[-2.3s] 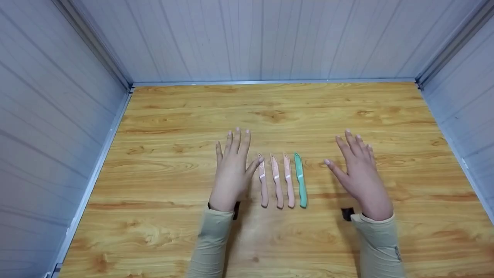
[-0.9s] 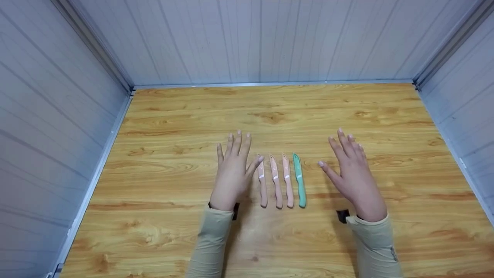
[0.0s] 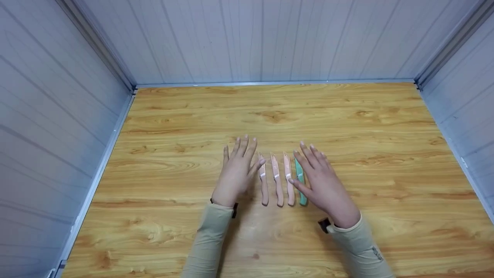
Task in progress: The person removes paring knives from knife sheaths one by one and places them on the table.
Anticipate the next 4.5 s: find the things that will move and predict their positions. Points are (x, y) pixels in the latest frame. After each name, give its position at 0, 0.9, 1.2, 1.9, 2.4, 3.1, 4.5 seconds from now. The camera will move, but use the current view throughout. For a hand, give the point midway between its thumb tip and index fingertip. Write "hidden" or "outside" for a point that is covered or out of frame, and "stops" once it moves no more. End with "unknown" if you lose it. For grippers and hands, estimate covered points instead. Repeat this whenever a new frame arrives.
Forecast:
right hand: (290, 165) (263, 189) (259, 195) (256, 198) (255, 195) stops

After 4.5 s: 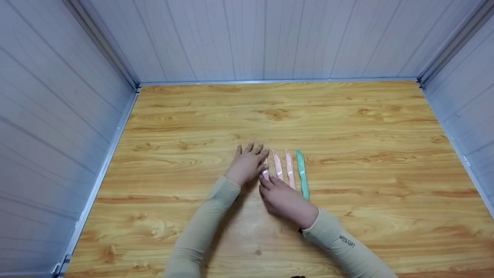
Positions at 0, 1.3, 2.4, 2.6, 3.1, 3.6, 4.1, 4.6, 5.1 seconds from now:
pink-handled paring knife: (266, 178) (267, 176) (269, 174) (270, 174) (277, 170) (280, 168) stops
right hand: (260, 189) (262, 188) (264, 189) (266, 187) (275, 183) (284, 182) (291, 178) (294, 175) (290, 173)

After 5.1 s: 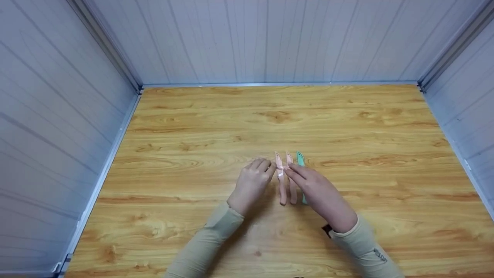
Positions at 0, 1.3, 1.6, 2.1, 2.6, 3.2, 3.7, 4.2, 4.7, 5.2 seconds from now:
pink-handled paring knife: (283, 168) (285, 167) (286, 163) (289, 157) (290, 154) (294, 150) (295, 150) stops
pink knife sheath: hidden hidden hidden (282, 157) (284, 154) (288, 150) (289, 150) (290, 152) stops
left hand: (268, 165) (276, 164) (278, 159) (280, 153) (282, 149) (286, 146) (288, 147) stops
right hand: (291, 175) (292, 170) (291, 164) (291, 157) (292, 153) (296, 147) stops

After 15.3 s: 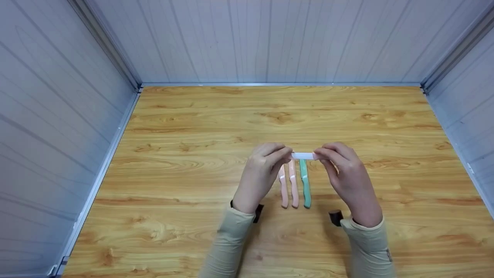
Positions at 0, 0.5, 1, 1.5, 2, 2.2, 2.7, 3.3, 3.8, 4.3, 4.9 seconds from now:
pink knife sheath: (290, 155) (287, 154) (281, 152) (280, 152) (279, 148) (276, 150) (271, 151) (268, 150) (271, 150) stops
left hand: (288, 153) (285, 151) (280, 148) (280, 148) (277, 145) (275, 145) (271, 149) (271, 147) stops
right hand: (314, 155) (318, 154) (323, 153) (322, 150) (319, 153) (318, 154) (313, 158) (307, 159) (304, 158) stops

